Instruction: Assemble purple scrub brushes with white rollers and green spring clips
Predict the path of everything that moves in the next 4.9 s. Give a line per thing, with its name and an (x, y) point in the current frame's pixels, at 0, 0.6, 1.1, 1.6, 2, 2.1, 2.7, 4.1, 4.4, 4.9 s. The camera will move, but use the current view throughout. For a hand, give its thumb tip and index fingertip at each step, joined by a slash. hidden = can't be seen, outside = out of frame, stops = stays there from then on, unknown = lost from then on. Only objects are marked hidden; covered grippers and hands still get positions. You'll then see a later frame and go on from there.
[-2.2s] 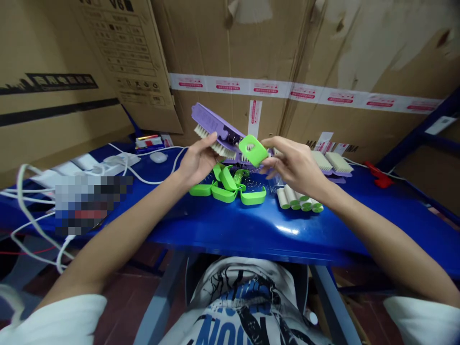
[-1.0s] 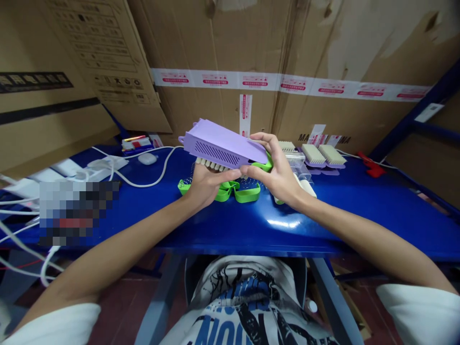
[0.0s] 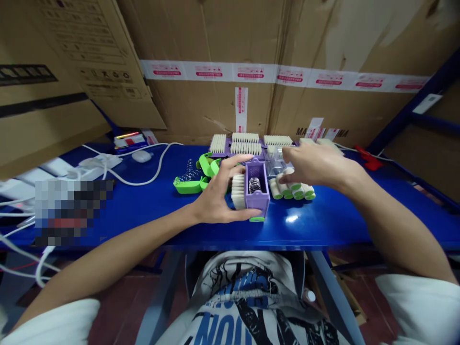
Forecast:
purple scrub brush: (252, 189) (258, 194) (243, 199) (228, 197) (212, 204) (230, 203) (271, 204) (227, 204) (230, 198) (235, 193)
white roller: (276, 190) (273, 143) (259, 168) (252, 167) (251, 166) (249, 168) (253, 165) (262, 166) (272, 165) (273, 161)
clear plastic cover: hidden hidden hidden hidden hidden hidden hidden (258, 166) (266, 163) (268, 161)
left hand: (255, 219)/(250, 158) (250, 207)/(257, 172) (248, 190)/(254, 172) (247, 191)/(245, 167) (245, 181)/(249, 157) (250, 179)/(255, 158) (267, 170)/(272, 162) (262, 187)/(254, 148) (265, 186)/(255, 152) (255, 216)/(267, 154)
right hand: (275, 182)/(291, 164) (269, 150)/(258, 133) (252, 171)/(244, 167) (242, 173)/(234, 162) (245, 180)/(243, 153) (243, 181)/(254, 154) (252, 176)/(275, 165) (249, 173)/(247, 161) (259, 176)/(259, 154) (265, 177)/(263, 151)

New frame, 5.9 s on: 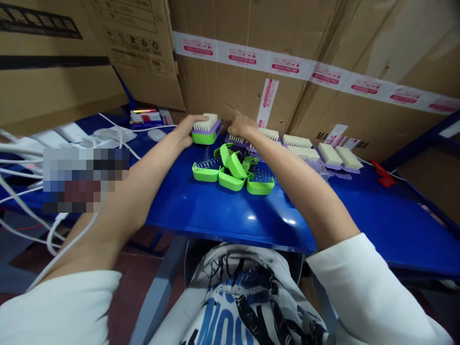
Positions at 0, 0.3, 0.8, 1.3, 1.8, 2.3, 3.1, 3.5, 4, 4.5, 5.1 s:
purple scrub brush: (211, 120) (210, 127) (232, 137) stops
green spring clip: (208, 136) (208, 140) (223, 150) stops
purple scrub brush: (236, 137) (245, 96) (284, 110) (343, 130) (334, 135) (333, 135) (297, 148) (299, 146) (298, 147) (294, 141) (294, 145)
green spring clip: (234, 165) (234, 165) (234, 165) (245, 157) (272, 146) (271, 143) (266, 144) (268, 142) (263, 146) (255, 139) (258, 145)
right hand: (225, 127)/(230, 121) (250, 85)/(251, 77) unknown

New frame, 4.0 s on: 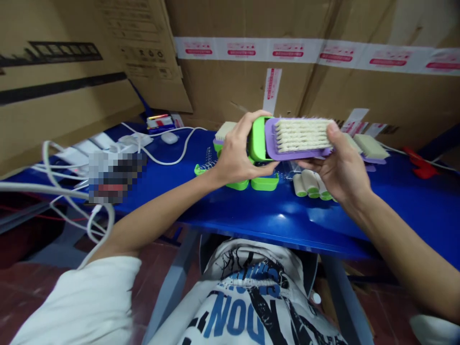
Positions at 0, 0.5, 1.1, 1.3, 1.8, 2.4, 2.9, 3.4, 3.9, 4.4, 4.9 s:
purple scrub brush: (300, 137) (293, 131) (295, 135) (293, 137) (298, 138) (292, 140) (290, 138) (303, 146) (287, 181) (292, 187) (288, 188)
green spring clip: (259, 139) (249, 132) (253, 138) (251, 136) (250, 133) (254, 141) (252, 138) hidden hidden hidden hidden
white roller: (337, 187) (337, 187) (337, 187) (337, 187) (337, 187) (337, 187) (337, 187) (337, 187) (333, 183) (356, 158) (299, 154)
left hand: (281, 168)/(273, 116) (276, 164)/(267, 106) (273, 169)/(270, 115) (270, 173)/(270, 117) (265, 173)/(270, 116) (274, 173)/(271, 120) (273, 168)/(266, 120) (268, 183)/(285, 121) (291, 204)/(300, 150) (293, 192)/(301, 159) (294, 197)/(292, 147)
right hand: (324, 122)/(309, 130) (314, 127)/(301, 130) (318, 126)/(303, 134) (317, 125)/(300, 133) (324, 122)/(304, 134) (321, 123)/(302, 132) (320, 125)/(303, 137) (311, 133)/(327, 109) (321, 173)/(330, 172) (355, 173)/(355, 157) (310, 163)/(303, 146)

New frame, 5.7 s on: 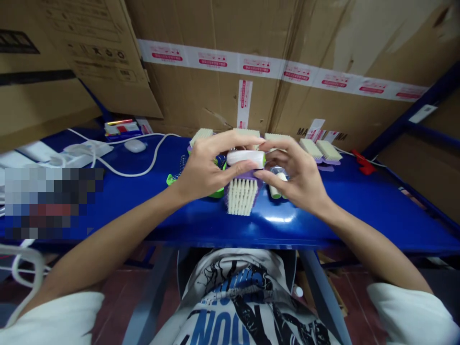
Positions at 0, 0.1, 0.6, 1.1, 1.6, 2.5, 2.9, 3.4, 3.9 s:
purple scrub brush: (242, 193) (240, 194) (245, 196) (249, 195) (251, 193) (257, 195) (260, 187) (259, 191) (257, 188)
white roller: (246, 159) (247, 161) (249, 162) (257, 161) (259, 157) (263, 158) (288, 134) (268, 157) (257, 159)
left hand: (262, 166)/(260, 150) (261, 165)/(262, 153) (261, 163)/(265, 155) (261, 165)/(266, 154) (260, 157)/(269, 152) (268, 177)/(257, 138) (263, 175)/(264, 158) (271, 181)/(248, 150) (270, 174)/(253, 155)
right hand: (253, 176)/(257, 154) (251, 178)/(264, 157) (253, 186)/(266, 157) (261, 182)/(266, 160) (260, 177)/(265, 157) (262, 170)/(258, 155) (286, 152)/(289, 132) (273, 161)/(260, 151) (261, 162)/(253, 149)

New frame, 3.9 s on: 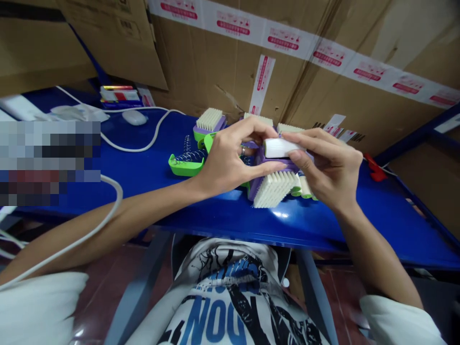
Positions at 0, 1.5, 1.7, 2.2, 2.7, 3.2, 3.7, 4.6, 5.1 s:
purple scrub brush: (274, 182) hidden hidden hidden (322, 196) (278, 192) (311, 205) hidden (296, 80)
white roller: (282, 148) (281, 151) (281, 150) (282, 150) (285, 150) (280, 149) (284, 154) (289, 154) (326, 63)
clear plastic cover: hidden hidden hidden (315, 163) (289, 134) (289, 142) (290, 151) (292, 151) (331, 62)
left hand: (292, 167)/(274, 143) (283, 153)/(293, 145) (280, 166)/(293, 141) (280, 167)/(278, 160) (284, 174)/(273, 122) (288, 179)/(283, 109) (276, 193)/(285, 121) (260, 181)/(275, 142) (213, 132)/(213, 118)
right hand: (285, 153)/(278, 136) (277, 170)/(298, 130) (306, 149)/(296, 133) (312, 158)/(312, 148) (309, 130)/(280, 125) (279, 162)/(265, 139) (281, 167)/(276, 152) (285, 168)/(275, 133) (315, 69)/(323, 43)

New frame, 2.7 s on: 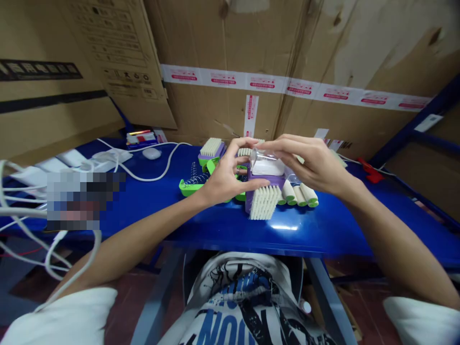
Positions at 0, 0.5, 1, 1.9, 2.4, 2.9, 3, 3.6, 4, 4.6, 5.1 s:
purple scrub brush: (264, 196) (249, 199) (257, 202) (270, 210) (273, 112) (227, 135) (226, 137) (220, 154) (223, 149) stops
green spring clip: hidden hidden hidden hidden (261, 134) (243, 151) (239, 154) (222, 171) hidden hidden hidden
white roller: (267, 168) (262, 168) (265, 171) (271, 170) (296, 96) (234, 115) (232, 117) hidden hidden hidden hidden
clear plastic cover: (266, 156) (264, 162) (268, 168) (272, 168) (300, 94) (234, 113) (232, 115) hidden hidden hidden hidden
left hand: (269, 187)/(256, 147) (269, 190)/(261, 138) (264, 203)/(266, 145) (251, 194)/(262, 162) (214, 158)/(213, 146) (212, 160)/(205, 145) stops
right hand: (278, 152)/(259, 150) (258, 178)/(249, 162) (261, 181)/(259, 170) (268, 182)/(257, 155) (288, 101)/(292, 83) (231, 116)/(232, 108) (231, 117)/(232, 111) (222, 133)/(221, 135) (227, 171)/(212, 166) (229, 167)/(210, 163) (231, 157)/(222, 157)

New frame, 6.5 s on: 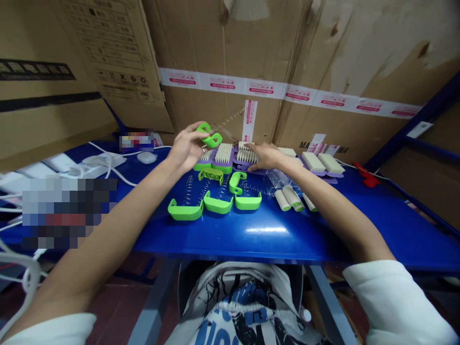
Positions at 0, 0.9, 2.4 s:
green spring clip: (209, 135) (193, 138) (210, 141)
purple scrub brush: (247, 154) (252, 137) (244, 137)
left hand: (209, 135)/(205, 124) (193, 130)/(190, 128) (226, 153)/(222, 125)
right hand: (250, 169)/(246, 144) (252, 146)/(253, 125) (243, 146)/(237, 123)

